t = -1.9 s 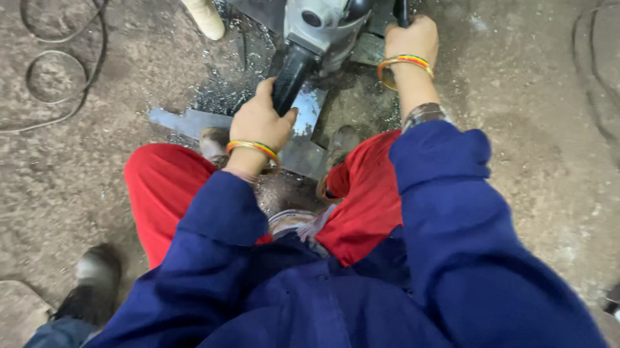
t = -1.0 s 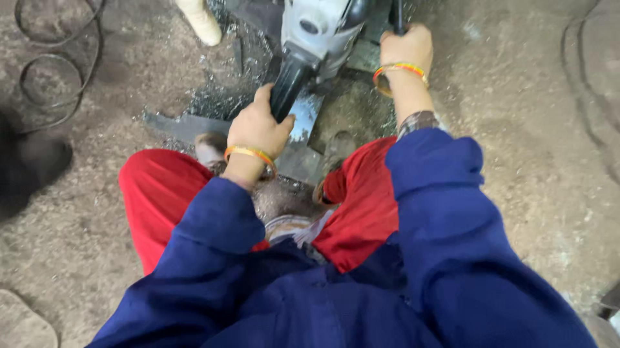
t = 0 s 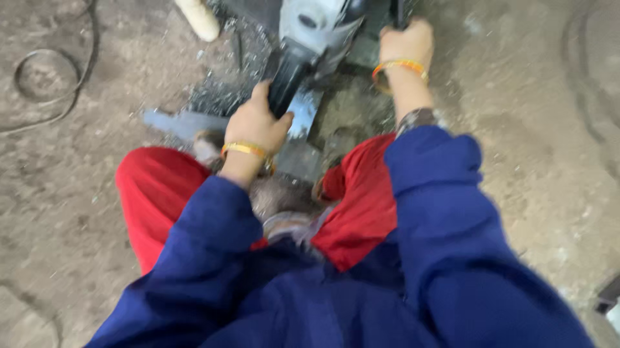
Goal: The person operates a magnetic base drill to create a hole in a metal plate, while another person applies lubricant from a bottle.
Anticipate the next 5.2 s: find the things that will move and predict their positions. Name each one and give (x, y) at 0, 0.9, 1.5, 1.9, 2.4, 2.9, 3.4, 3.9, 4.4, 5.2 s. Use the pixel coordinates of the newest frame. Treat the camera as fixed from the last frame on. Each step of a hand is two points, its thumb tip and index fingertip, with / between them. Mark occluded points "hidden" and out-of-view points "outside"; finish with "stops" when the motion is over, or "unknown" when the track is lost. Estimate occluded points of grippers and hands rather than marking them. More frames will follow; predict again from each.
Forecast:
grey magnetic base drill: (316, 29) (324, 35) (327, 25) (326, 28) (318, 31) (323, 25) (319, 36) (324, 25) (330, 25) (340, 1)
right hand: (394, 28)/(403, 32) (393, 30)/(409, 28) (394, 31)/(410, 30) (390, 31)/(403, 31) (393, 24)/(409, 21) (389, 31)/(411, 25) (387, 37)/(398, 33) (393, 35)/(406, 33) stops

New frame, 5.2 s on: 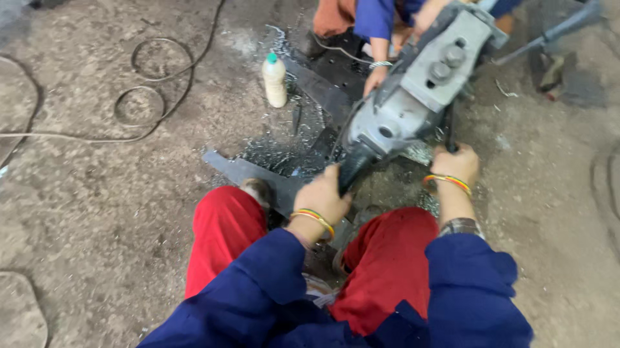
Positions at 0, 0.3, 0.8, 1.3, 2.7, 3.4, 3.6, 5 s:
grey magnetic base drill: (407, 108) (412, 110) (406, 106) (408, 109) (392, 125) (394, 120) stops

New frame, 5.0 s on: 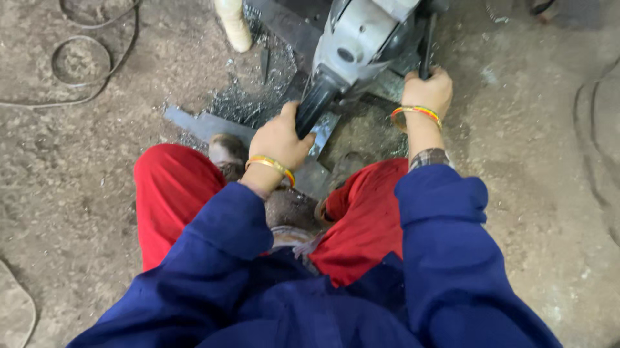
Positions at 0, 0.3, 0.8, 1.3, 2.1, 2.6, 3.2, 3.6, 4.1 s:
right hand: (418, 67)/(427, 67) (415, 71)/(424, 71) (418, 74)/(426, 73) (414, 79)/(421, 81) (416, 72)/(428, 72) (422, 73)/(435, 71) (423, 68)/(435, 68) (423, 68)/(433, 68) (418, 75)/(431, 74)

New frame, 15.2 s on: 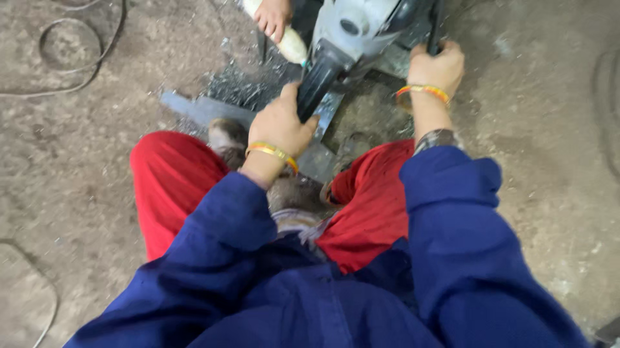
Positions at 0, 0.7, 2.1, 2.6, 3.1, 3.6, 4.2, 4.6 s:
right hand: (420, 48)/(433, 47) (422, 46)/(433, 46) (426, 43)/(439, 41) (422, 47)/(431, 48) (424, 39)/(443, 38) (426, 42)/(438, 41) stops

